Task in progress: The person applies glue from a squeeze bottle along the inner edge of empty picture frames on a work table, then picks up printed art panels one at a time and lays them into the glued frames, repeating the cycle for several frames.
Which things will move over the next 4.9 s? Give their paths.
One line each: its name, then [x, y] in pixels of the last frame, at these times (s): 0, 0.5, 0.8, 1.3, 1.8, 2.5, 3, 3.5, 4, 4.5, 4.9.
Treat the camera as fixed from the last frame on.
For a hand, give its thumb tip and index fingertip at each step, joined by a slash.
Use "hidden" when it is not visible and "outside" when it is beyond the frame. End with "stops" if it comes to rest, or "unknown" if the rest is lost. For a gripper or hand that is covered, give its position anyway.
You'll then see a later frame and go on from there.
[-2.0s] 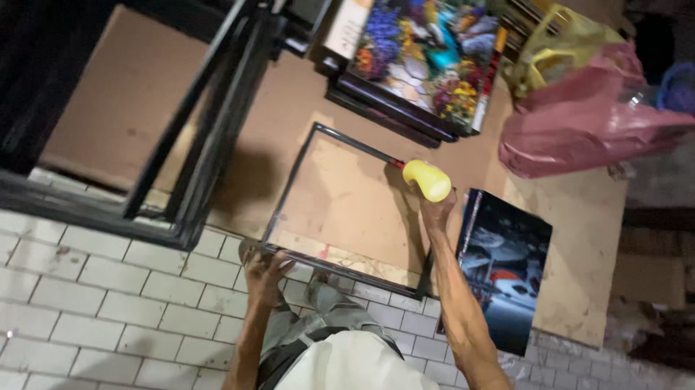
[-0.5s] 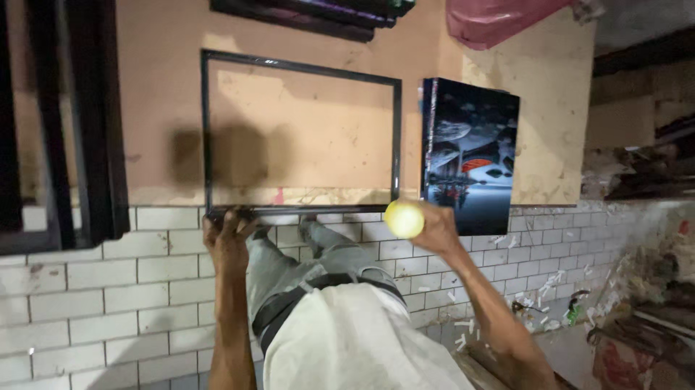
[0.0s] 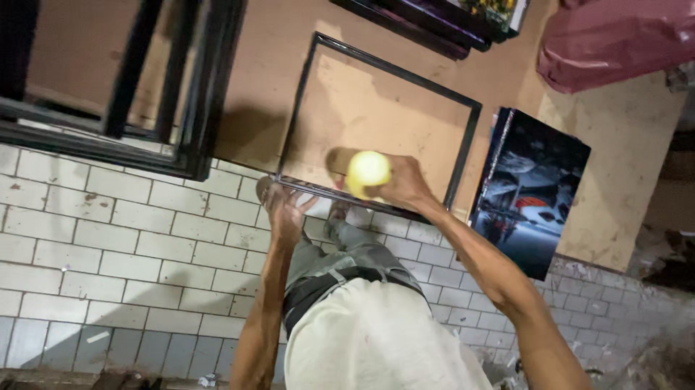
yellow glue bottle with red nozzle: [367, 173] [303, 150] [409, 192] [520, 82] [529, 64] stops
black picture frame: [376, 130] [375, 131] [378, 133] [387, 140] stops
dark print with red boat: [532, 193] [532, 193] [532, 193] [532, 193] [532, 193] [513, 199] [509, 200] [515, 199] [596, 204] [403, 158] [363, 149]
left hand: [277, 187]/[285, 179] [258, 189]/[288, 175] [263, 186]/[283, 175] [259, 216]/[265, 215] [288, 220]/[291, 216] [471, 258]/[495, 234] [488, 262]/[507, 222] [492, 261]/[507, 221] [457, 209]/[445, 186] [330, 132]/[307, 104] [293, 108]/[284, 78]
right hand: [368, 190]/[363, 160] [301, 170]/[303, 142] [402, 204]/[410, 187] [545, 71]/[527, 57] [531, 92]/[515, 78] [571, 166]/[588, 156] [582, 138]/[596, 150] [595, 131]/[590, 139] outside [496, 224]/[502, 212] [423, 230]/[446, 211]

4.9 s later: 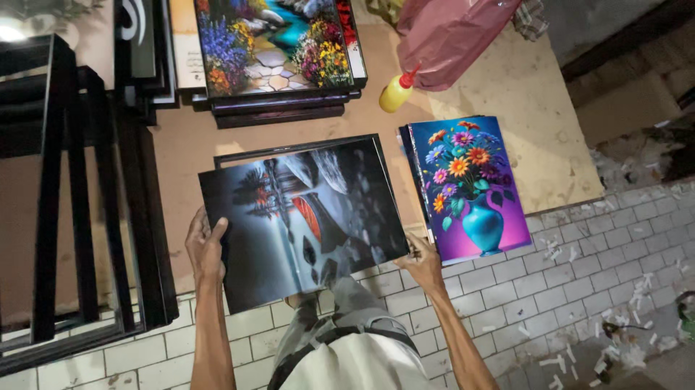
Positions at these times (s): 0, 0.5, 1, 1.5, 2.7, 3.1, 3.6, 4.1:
black picture frame: [308, 208] [308, 208] [310, 210] [312, 205] [311, 213] [310, 214] [317, 219] [299, 119]
dark print with red boat: [304, 221] [310, 212] [310, 212] [313, 206] [311, 214] [310, 214] [317, 219] [299, 119]
left hand: [226, 221]/[210, 202] [238, 202]/[219, 186] [245, 206]/[220, 190] [248, 273]/[234, 267] [224, 171]/[216, 161] [230, 225]/[207, 223] [253, 291]/[244, 275] [197, 217]/[197, 190]
right hand: [395, 260]/[407, 233] [392, 257]/[404, 229] [396, 257]/[404, 227] [402, 243]/[404, 236] [367, 144]/[377, 141] [384, 192]/[392, 184] [408, 243]/[404, 237] [419, 173]/[418, 163]

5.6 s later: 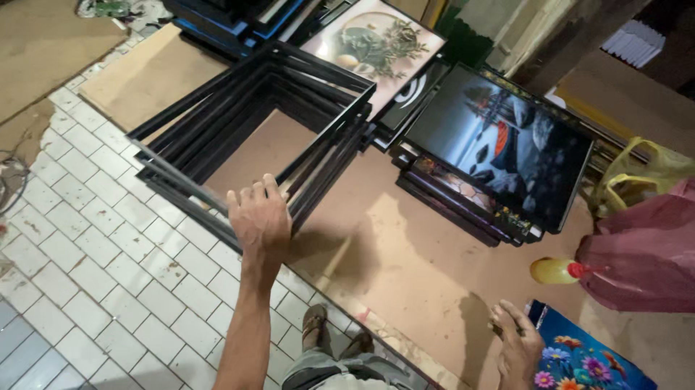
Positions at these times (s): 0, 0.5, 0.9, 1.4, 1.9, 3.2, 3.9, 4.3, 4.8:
yellow glue bottle with red nozzle: [555, 271] [555, 271] [555, 271] [555, 271] [575, 278] [368, 298] [399, 267] [425, 218] [437, 252]
black picture frame: [252, 132] [254, 103] [379, 156] [412, 304] [409, 296] [422, 302] stops
left hand: [282, 191]/[268, 175] [275, 185]/[270, 169] [295, 296]/[318, 283] [333, 323]/[341, 320] [339, 314]/[343, 307] [342, 322]/[342, 308] [339, 325]/[340, 312] [337, 324]/[337, 309] [335, 326]/[334, 309]
right hand: [502, 311]/[503, 303] [473, 327]/[477, 319] outside [598, 310]/[565, 299] [592, 280]/[573, 259] [365, 304]/[372, 286] [397, 271]/[402, 262] [420, 223]/[426, 214] [428, 253]/[442, 239]

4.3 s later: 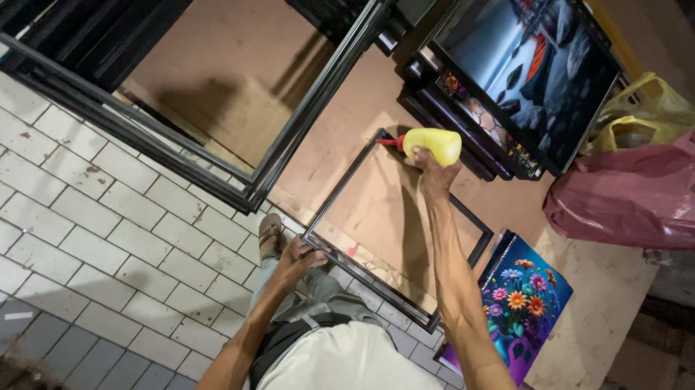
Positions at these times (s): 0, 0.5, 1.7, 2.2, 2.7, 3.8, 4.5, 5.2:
yellow glue bottle with red nozzle: [429, 145] [436, 185] [460, 308] [443, 353] [412, 267] [476, 272] [540, 216] [540, 216]
print of flowers in blue vase: [513, 309] [513, 309] [513, 309] [513, 309] [513, 309] [513, 309] [513, 309] [491, 320]
left hand: [319, 253]/[316, 235] [314, 253]/[312, 235] [309, 251]/[309, 240] [312, 252]/[313, 240] [306, 235]/[318, 236] [270, 228]/[302, 228] [321, 271]/[322, 267] [457, 356]/[479, 329]
right hand: [419, 149]/[427, 138] [423, 183]/[441, 169] [454, 305]/[468, 291] [435, 351]/[451, 335] [402, 281]/[410, 264] [478, 272]/[475, 262] [538, 234]/[530, 226] [571, 285]/[569, 298]

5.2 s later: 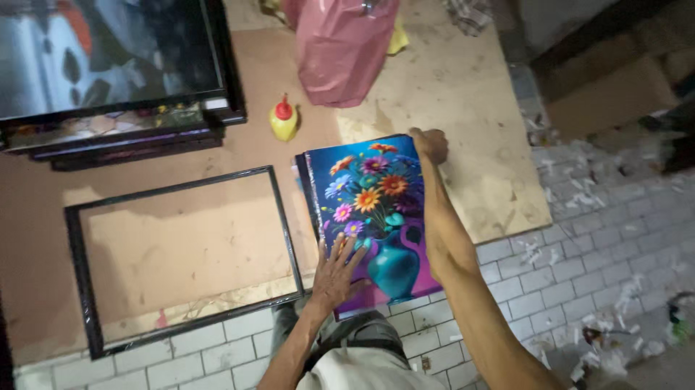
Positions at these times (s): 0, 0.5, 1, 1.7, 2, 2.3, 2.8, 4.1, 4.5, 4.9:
print of flowers in blue vase: [375, 225] [395, 221] [429, 186] [184, 273] [197, 255] [201, 254] [200, 252] [203, 243] [202, 243] [184, 256]
left hand: [370, 284]/[365, 247] [372, 287]/[368, 249] [249, 290]/[252, 263] [90, 307]/[75, 283] [124, 283]/[95, 260] [132, 278]/[98, 255] [145, 276]/[107, 258] [141, 329]/[149, 319] [153, 323]/[146, 316] [95, 226]/[64, 207]
right hand: [410, 128]/[426, 137] [421, 130]/[419, 125] [561, 177]/[574, 154] [302, 314]/[315, 279] [306, 301]/[317, 268] [307, 298]/[318, 265] [305, 296]/[318, 264] [335, 268]/[337, 260] [329, 265]/[333, 261] [288, 211]/[299, 193]

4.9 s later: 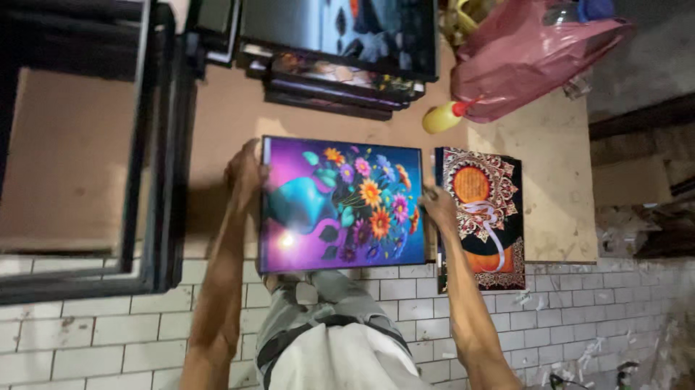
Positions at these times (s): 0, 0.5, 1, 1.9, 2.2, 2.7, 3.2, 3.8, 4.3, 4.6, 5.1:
yellow glue bottle with red nozzle: [444, 117] [444, 117] [444, 117] [444, 117] [444, 117] [444, 117] [444, 117] [444, 117] [436, 110] [490, 113] [410, 200]
black picture frame: [342, 204] [343, 209] [348, 209] [337, 2] outside stops
print of flowers in blue vase: [342, 204] [344, 208] [349, 208] [337, 1] outside stops
black picture frame: [49, 135] [49, 135] [49, 135] [49, 135] [49, 135] [49, 135] [49, 135] outside [283, 185] [327, 221] [332, 196]
left hand: [275, 157]/[257, 133] [274, 179]/[251, 155] [260, 213]/[260, 211] [350, 104]/[330, 95] [361, 89]/[332, 75] [357, 70]/[332, 57] [185, 142]/[142, 125] [115, 191]/[67, 200] [251, 325]/[259, 309] [282, 319]/[291, 301] [270, 270]/[265, 259]
right hand: [413, 193]/[424, 182] [402, 202]/[414, 206] [421, 224]/[421, 220] outside outside [478, 113]/[476, 93] [449, 149]/[439, 144] [455, 142]/[436, 150] [446, 114]/[420, 110] [500, 111]/[486, 104] [405, 210]/[404, 183]

